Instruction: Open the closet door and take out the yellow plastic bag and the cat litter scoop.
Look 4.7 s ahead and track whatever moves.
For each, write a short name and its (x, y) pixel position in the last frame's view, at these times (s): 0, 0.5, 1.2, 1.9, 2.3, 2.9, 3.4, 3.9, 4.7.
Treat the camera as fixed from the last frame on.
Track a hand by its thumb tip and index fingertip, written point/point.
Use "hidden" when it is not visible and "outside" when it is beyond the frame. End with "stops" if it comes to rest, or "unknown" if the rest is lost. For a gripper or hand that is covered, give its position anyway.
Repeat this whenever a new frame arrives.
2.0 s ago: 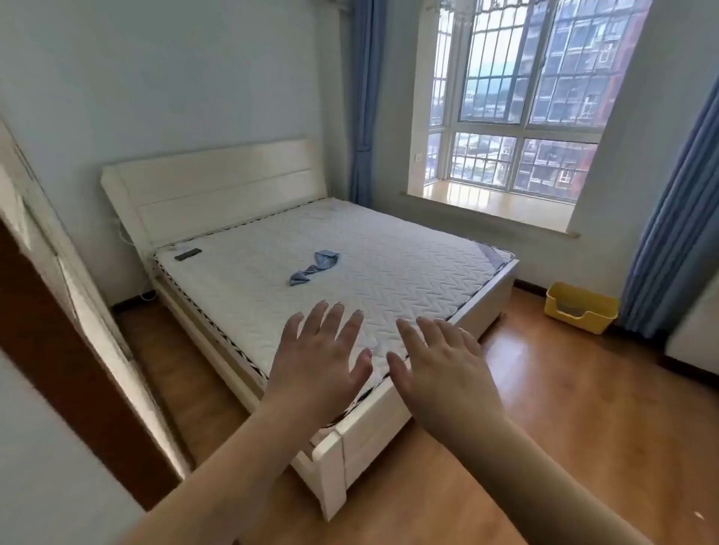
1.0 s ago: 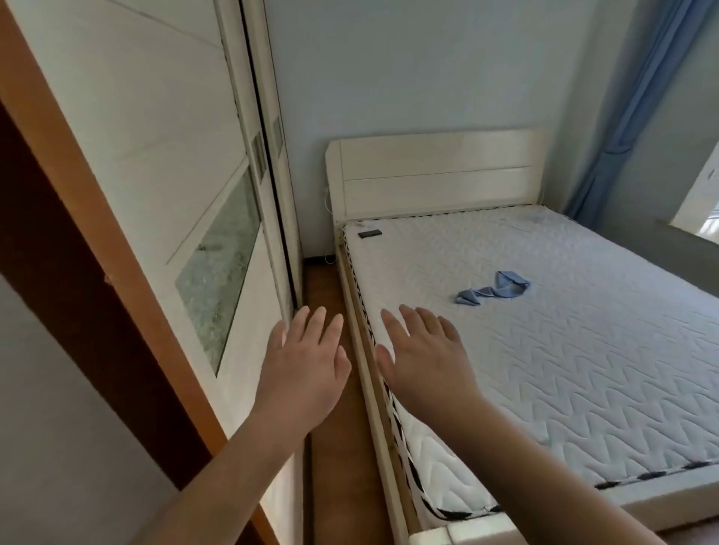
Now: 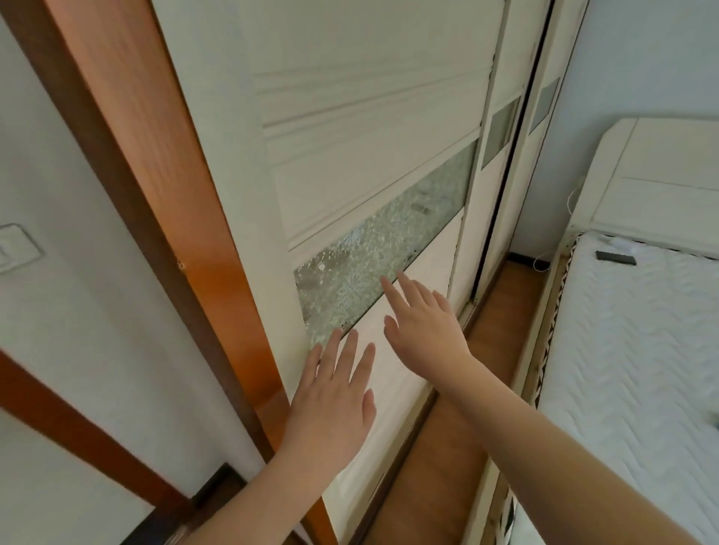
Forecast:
white sliding closet door with glass strip: (388, 238) (395, 229) (429, 206) (447, 189) (464, 174) (484, 161) (384, 337) stops
left hand: (367, 391)/(360, 353) (358, 384)/(343, 339) (379, 362)/(347, 310) (407, 337)/(383, 283) (420, 296)/(400, 250) (395, 295)/(385, 256) (341, 372)/(319, 335) (355, 424)/(335, 383) (355, 442)/(334, 413)
right hand: (386, 313)/(387, 273) (349, 283)/(370, 251) (389, 243)/(402, 215) (356, 223)/(374, 164) (394, 196)/(413, 147) (421, 191)/(437, 147) (372, 303)/(365, 269) (347, 381)/(333, 354) (358, 410)/(340, 396)

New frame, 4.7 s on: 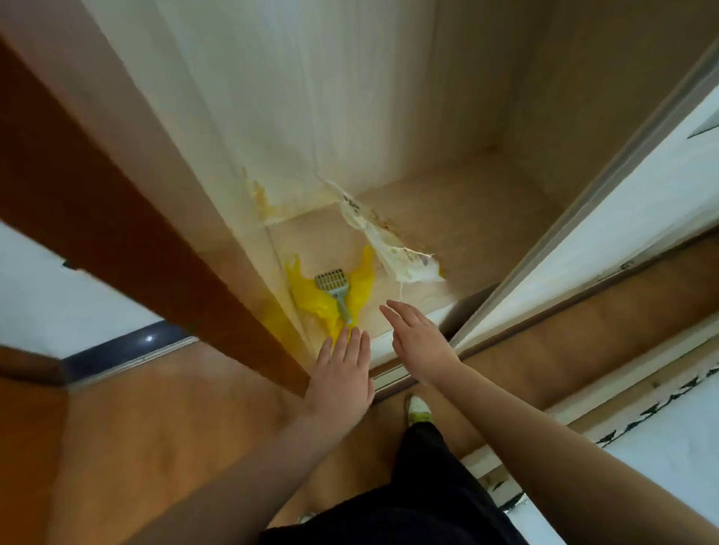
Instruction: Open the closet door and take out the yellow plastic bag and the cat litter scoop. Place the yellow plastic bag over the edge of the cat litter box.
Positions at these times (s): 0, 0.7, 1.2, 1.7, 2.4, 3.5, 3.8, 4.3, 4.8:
yellow plastic bag: (329, 306) (329, 306) (337, 279) (357, 288) (388, 296) outside outside hidden hidden
pale blue litter scoop: (335, 288) (335, 288) (340, 294) (344, 299) (395, 324) outside outside hidden hidden
left hand: (373, 369)/(365, 325) (335, 308)/(305, 294) (329, 318)/(327, 307) (335, 327)/(335, 304) (358, 330)/(356, 306) (499, 516)/(528, 519) outside unknown
right hand: (396, 336)/(384, 308) (355, 318)/(352, 302) unknown

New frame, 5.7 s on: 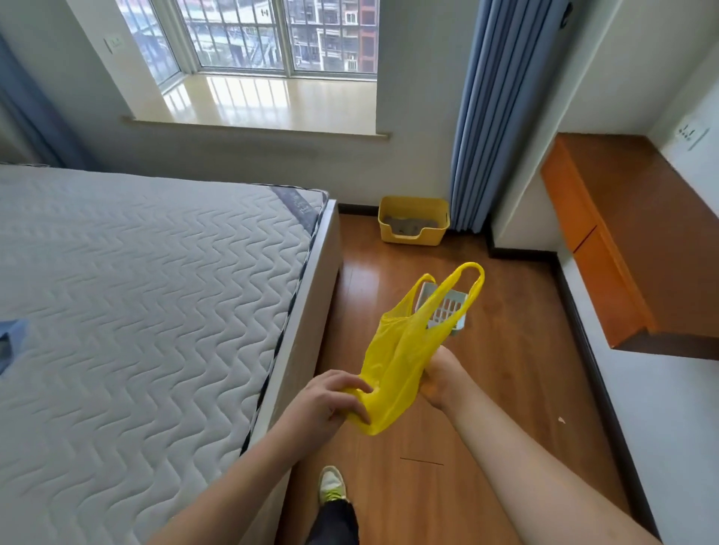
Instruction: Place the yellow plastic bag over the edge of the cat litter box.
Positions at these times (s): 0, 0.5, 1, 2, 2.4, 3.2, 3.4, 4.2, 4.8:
yellow plastic bag: (402, 354) (386, 276) (421, 212) (403, 168) (414, 149) (423, 149) (420, 166) (407, 215) (400, 246)
pale blue litter scoop: (443, 310) (428, 221) (479, 181) (468, 144) (468, 112) (449, 125) (448, 139) (450, 195) (423, 197)
left hand: (344, 411)/(369, 416) (373, 246)/(373, 251) (394, 206)/(392, 187) (370, 143)/(374, 143) (404, 133)/(407, 135) (415, 155)/(418, 159) (412, 170)/(413, 172) (391, 223)/(405, 204) (391, 251)/(405, 238)
right hand: (407, 341)/(400, 337) (409, 273)/(408, 268) (453, 219)/(456, 218) (450, 171)/(453, 167) (440, 128)/(450, 141) (433, 142)/(435, 144) (431, 156)/(432, 154) (436, 212)/(439, 211) (421, 208)/(421, 215)

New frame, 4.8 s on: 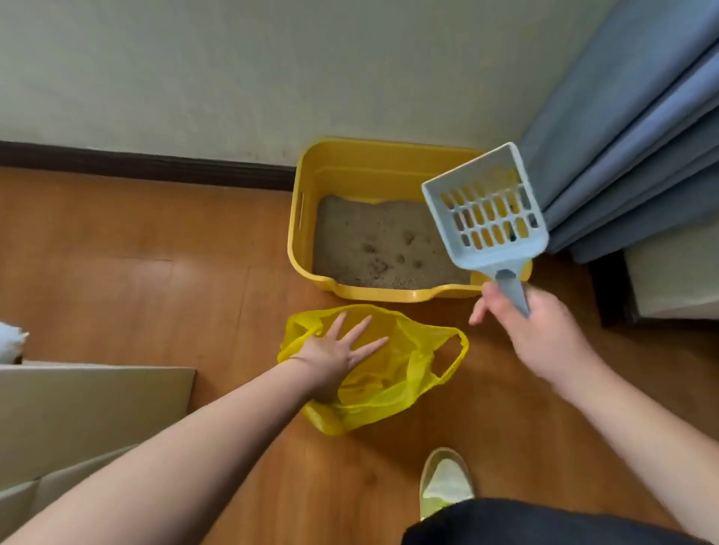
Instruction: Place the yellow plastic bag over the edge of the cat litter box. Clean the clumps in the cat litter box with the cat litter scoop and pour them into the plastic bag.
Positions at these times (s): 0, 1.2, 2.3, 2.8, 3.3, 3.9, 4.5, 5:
yellow plastic bag: (368, 369) (355, 361) (351, 407) (361, 365) (368, 351) (356, 342) (358, 360) (360, 349)
pale blue litter scoop: (490, 219) (390, 382) (376, 425) (381, 412) (403, 397) (387, 376) (387, 337) (431, 228)
left hand: (337, 386)/(386, 332) (334, 376)/(327, 371) (309, 366)/(303, 371) (316, 375)/(339, 325) (329, 363)/(337, 310) (341, 356)/(338, 308) (327, 359)/(333, 326) (345, 278)/(344, 246)
right hand: (476, 286)/(474, 321) (437, 378)/(432, 372) (422, 402)/(416, 401) (449, 407)/(440, 391) (435, 366)/(440, 352) (413, 338)/(424, 335) (427, 327)/(431, 313) (456, 238)/(462, 246)

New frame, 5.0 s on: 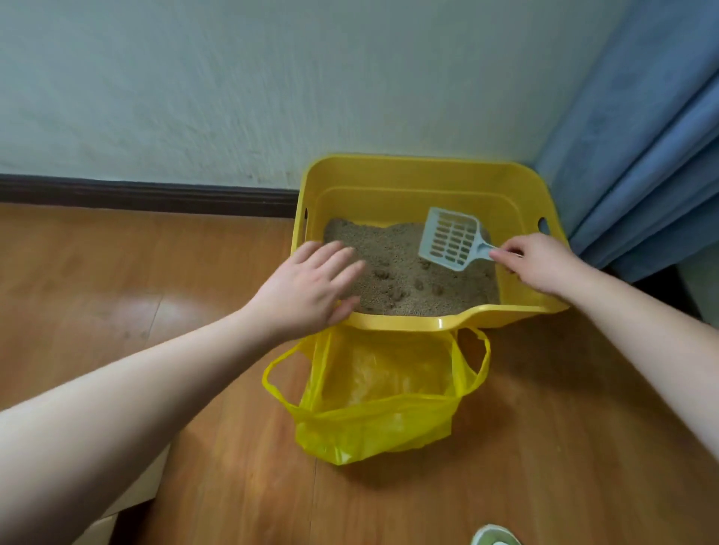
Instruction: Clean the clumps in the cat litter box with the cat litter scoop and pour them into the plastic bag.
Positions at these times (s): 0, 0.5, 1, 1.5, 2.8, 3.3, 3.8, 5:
pale blue litter scoop: (456, 240) (464, 288) (436, 281) (433, 268) (415, 333) (406, 352) (446, 270) (482, 230)
left hand: (358, 298)/(356, 262) (359, 265)/(350, 240) (354, 268)/(348, 251) (347, 272)/(342, 261) (343, 272)/(339, 261) (343, 273)/(340, 261) (344, 274)/(342, 262) (344, 274)/(352, 247)
right hand: (488, 249)/(494, 260) (493, 276)/(500, 287) (459, 278)/(470, 296) (465, 273)/(474, 291) (468, 327)/(487, 354) (468, 351)/(461, 357) (502, 268)/(503, 266) (521, 205)/(518, 207)

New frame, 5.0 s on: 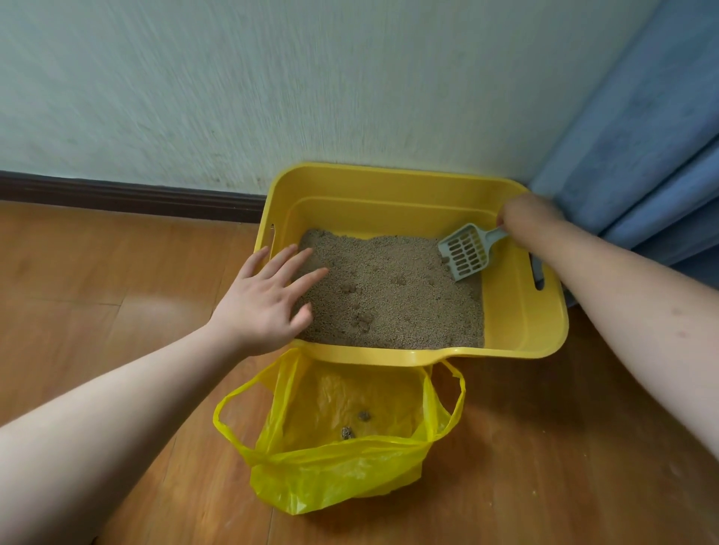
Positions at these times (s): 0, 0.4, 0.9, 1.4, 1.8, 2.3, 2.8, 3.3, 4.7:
pale blue litter scoop: (469, 249) (461, 259) (439, 276) (406, 279) (389, 278) (407, 278) (413, 287) (389, 353) (353, 397)
right hand: (512, 225)/(509, 226) (492, 237)/(495, 242) (470, 263)/(469, 266) (437, 276)/(430, 274) (431, 281)/(423, 278) (459, 287)/(449, 283) (470, 297)/(459, 290) (458, 355)/(442, 354) (444, 399)/(417, 385)

